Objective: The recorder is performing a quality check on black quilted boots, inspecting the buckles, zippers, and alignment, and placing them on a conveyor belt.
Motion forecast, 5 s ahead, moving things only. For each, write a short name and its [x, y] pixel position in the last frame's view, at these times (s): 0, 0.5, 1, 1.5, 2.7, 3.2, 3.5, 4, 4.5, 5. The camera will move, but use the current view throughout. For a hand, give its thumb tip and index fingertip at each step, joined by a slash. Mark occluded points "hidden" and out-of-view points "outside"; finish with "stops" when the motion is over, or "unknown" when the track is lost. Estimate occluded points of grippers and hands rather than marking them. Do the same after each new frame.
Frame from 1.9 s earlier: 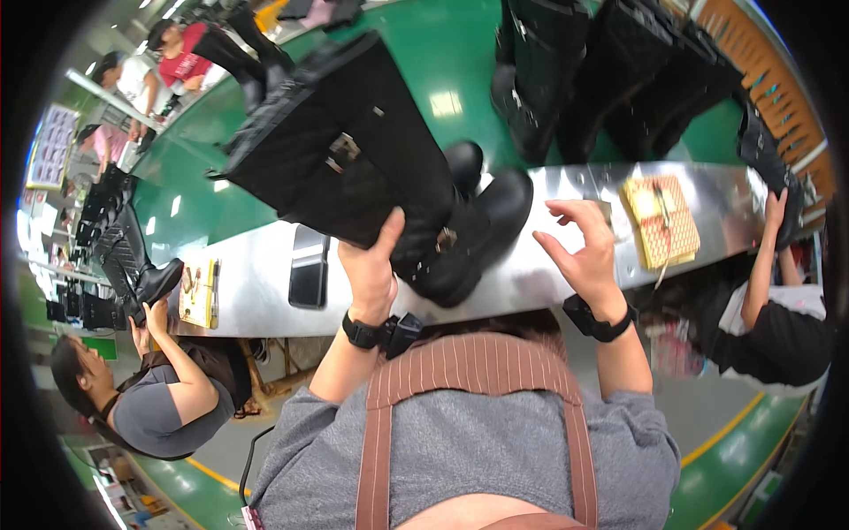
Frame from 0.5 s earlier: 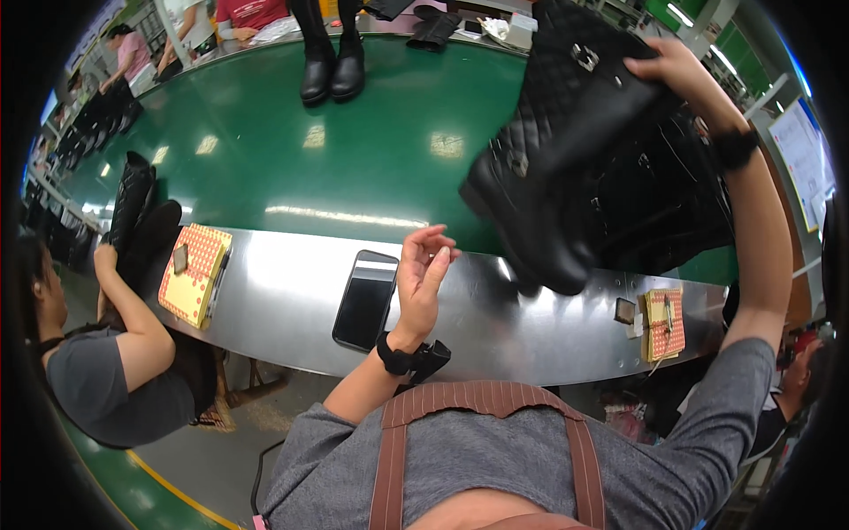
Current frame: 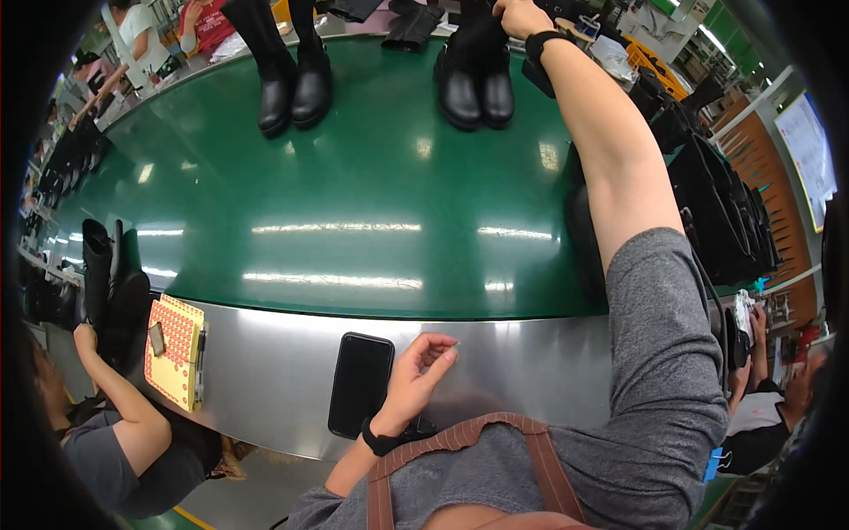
black quilted buckled boot: [462, 66] [413, 50] [367, 54] [439, 50] [412, 67] stops
black quilted buckled boot: [496, 69] [492, 53] [492, 53] [492, 53] [511, 100] [529, 399] [542, 428] [576, 482] [591, 501] [590, 507]
small brown rubber cleaning block: [640, 349] [640, 349] [640, 349] [640, 349] [640, 349] [640, 349] [640, 349] [652, 332] [644, 399] [645, 436]
left hand: [448, 353]/[451, 344] [445, 346]/[449, 341] [438, 347]/[442, 344] [439, 350]/[440, 345] [443, 329]/[446, 328] [397, 348]/[396, 289] [472, 360]/[472, 331] [502, 399]/[515, 373] [514, 419]/[541, 391] [513, 419]/[547, 390]
right hand: [496, 10]/[492, 8] [486, 88]/[487, 69] [402, 110]/[403, 91] [435, 102]/[452, 94] [497, 186]/[527, 164] [617, 418]/[607, 365] [598, 406]/[592, 378] [649, 335]/[652, 329] [628, 395]/[642, 379] [624, 431]/[638, 424]

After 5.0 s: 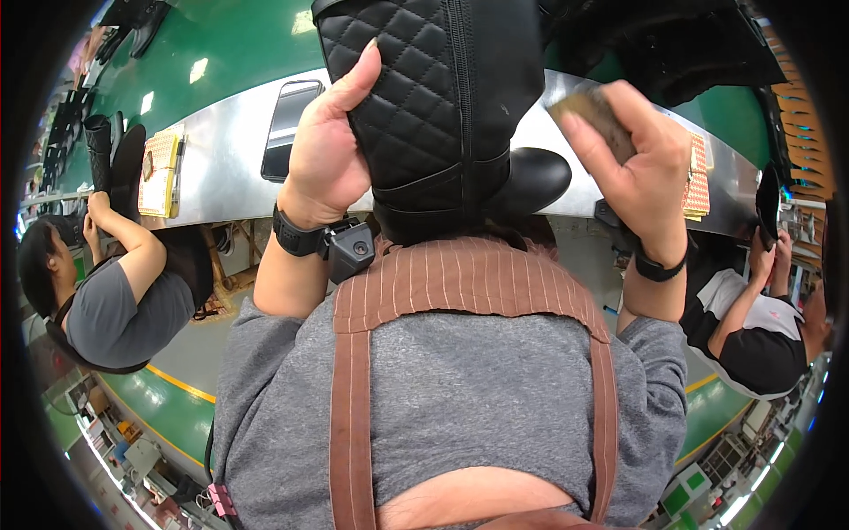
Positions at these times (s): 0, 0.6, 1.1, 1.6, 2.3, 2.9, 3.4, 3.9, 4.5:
black quilted buckled boot: [435, 126] [431, 133] [320, 43] outside outside stops
small brown rubber cleaning block: [592, 122] [565, 156] [625, 142] stops
left hand: [367, 51]/[423, 39] [355, 54]/[417, 41] [222, 85]/[278, 41] [124, 128]/[155, 69] [207, 140]/[220, 123] [213, 134]/[224, 119] [196, 105]/[204, 86] [600, 42]/outside outside
right hand: [561, 120]/[585, 119] [551, 147]/[575, 142] [596, 120]/[566, 97] [466, 66]/[451, 85] outside outside [491, 121]/[488, 121] [560, 164]/[557, 163] [555, 170]/[556, 169]

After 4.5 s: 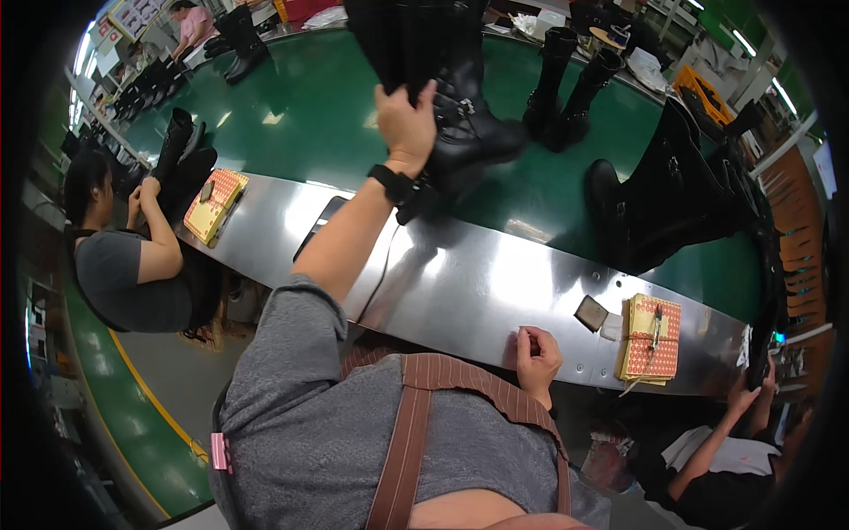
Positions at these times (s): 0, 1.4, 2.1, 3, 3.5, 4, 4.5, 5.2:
black quilted buckled boot: [454, 86] [340, 66] [343, 71] [335, 68] [423, 183] [468, 347] [436, 333] [442, 345]
black quilted buckled boot: [387, 53] [278, 40] [276, 101] stops
metal thread snips: [657, 327] [657, 327] [657, 327] [666, 329] [641, 308] [565, 254] [560, 233] [561, 251]
left hand: [433, 83]/[408, 90] [312, 60]/[290, 48] [327, 31]/[328, 27] [321, 15]/[308, 24] [372, 58]/[372, 63] [463, 148]/[475, 150] [490, 149]/[503, 149] [507, 155]/[507, 172]
right hand: [523, 331]/[524, 330] [518, 331]/[519, 333] [513, 329]/[516, 331] [660, 336]/[667, 337] [633, 314]/[641, 293] [554, 274]/[598, 252] [546, 266]/[594, 249] [541, 283]/[586, 267]

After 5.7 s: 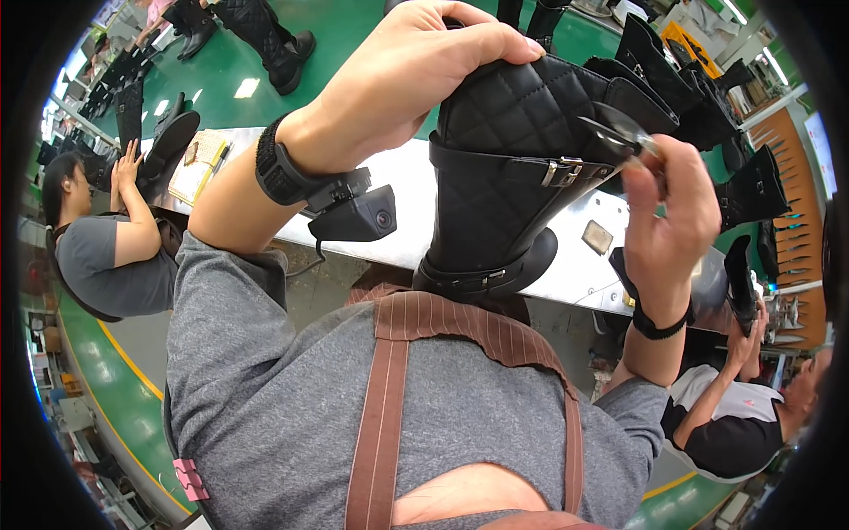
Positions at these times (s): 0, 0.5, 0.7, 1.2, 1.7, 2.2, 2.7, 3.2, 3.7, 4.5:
black quilted buckled boot: [511, 172] [509, 176] [507, 176] [506, 176] [473, 135] [351, 22] [283, 38] [276, 22] stops
black quilted buckled boot: [509, 17] [509, 17] [509, 17] [509, 17] [509, 17] [509, 17] [509, 17] [509, 17] [491, 20] [481, 138]
black quilted buckled boot: [546, 28] [546, 28] [546, 28] [546, 28] [546, 28] [546, 28] [546, 28] [546, 28] [519, 21] [529, 165]
metal thread snips: [624, 138] [580, 136] [574, 131] [569, 127] [671, 163] [648, 199] [657, 217] [668, 260] [670, 273] [670, 273]
left hand: [517, 47]/[519, 63] [519, 50]/[520, 66] [521, 50]/[520, 67] [523, 48]/[523, 69] outside outside outside outside [528, 8]/outside [513, 203]/[527, 94]
right hand: [611, 160]/[642, 147] [568, 162]/[609, 147] [567, 159]/[608, 144] [560, 152]/[605, 145] [673, 178]/[662, 180] [648, 210]/[639, 223] [660, 224]/[660, 228] [666, 259]/[673, 256] [557, 269]/[558, 283] [486, 239]/[536, 176]

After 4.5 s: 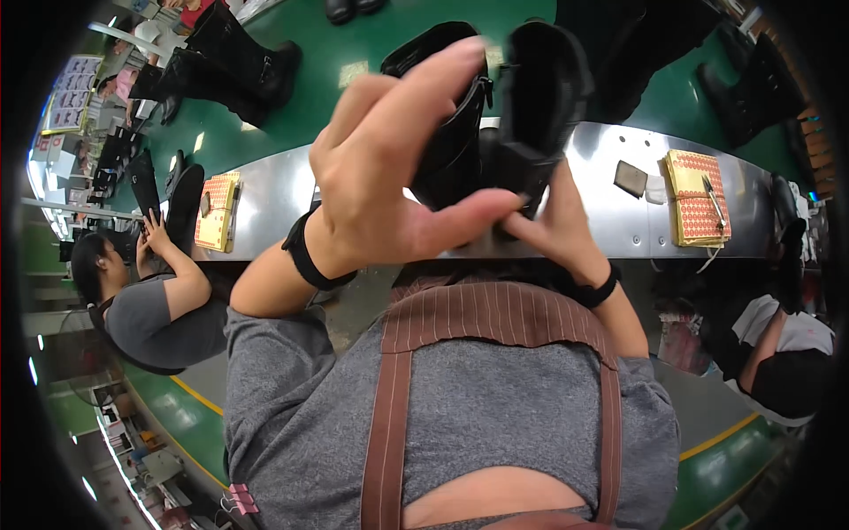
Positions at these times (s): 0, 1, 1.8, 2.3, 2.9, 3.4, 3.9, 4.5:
black quilted buckled boot: [444, 119] [386, 145] [409, 143] [389, 165] [496, 162] [433, 186] [574, 225] [504, 102]
black quilted buckled boot: [533, 119] [623, 165] [604, 157] [626, 198] [567, 192] [521, 177] [582, 105] [576, 128]
left hand: [506, 182]/[465, 55] [464, 205]/[457, 172] [454, 173]/[470, 150] [490, 193]/[487, 175] [493, 184]/[441, 122] [467, 218]/[452, 166] [454, 150]/[451, 109] [426, 136]/[471, 135]
right hand: [507, 212]/[542, 130] [556, 204]/[561, 182] [573, 193]/[542, 176] [528, 201]/[528, 178] [302, 40]/[292, 11] [542, 136]/[551, 95] [601, 227]/[571, 193] [567, 160]/[529, 147]

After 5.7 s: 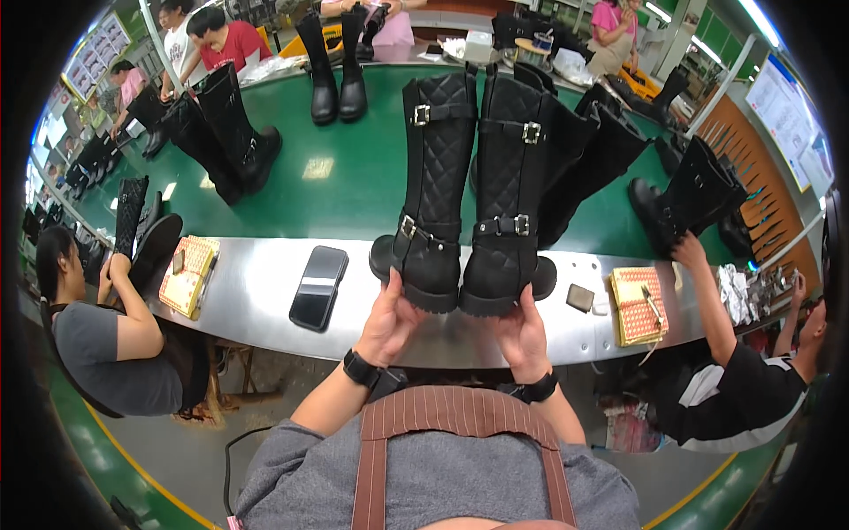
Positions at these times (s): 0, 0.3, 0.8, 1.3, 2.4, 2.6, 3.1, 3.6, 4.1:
black quilted buckled boot: [432, 192] [430, 188] [506, 218] [556, 299] [449, 264] [452, 267] [443, 280] [411, 280] [386, 225]
black quilted buckled boot: [509, 192] [508, 189] [530, 262] [559, 346] [510, 258] [509, 260] [489, 284] [461, 281] [448, 229]
left hand: [392, 269]/[412, 255] [390, 267]/[411, 253] [419, 252]/[451, 256] [452, 301]/[475, 281] [464, 352]/[440, 281] [456, 343]/[421, 267] [452, 346]/[409, 299] [418, 361]/[373, 323] [430, 332]/[408, 275]
right hand: [531, 285]/[505, 272] [529, 283]/[504, 272] [517, 311]/[537, 238] [546, 327]/[521, 291] [489, 307]/[500, 278] [491, 342]/[524, 286] [471, 356]/[513, 296] [457, 362]/[490, 302] [438, 345]/[461, 290]

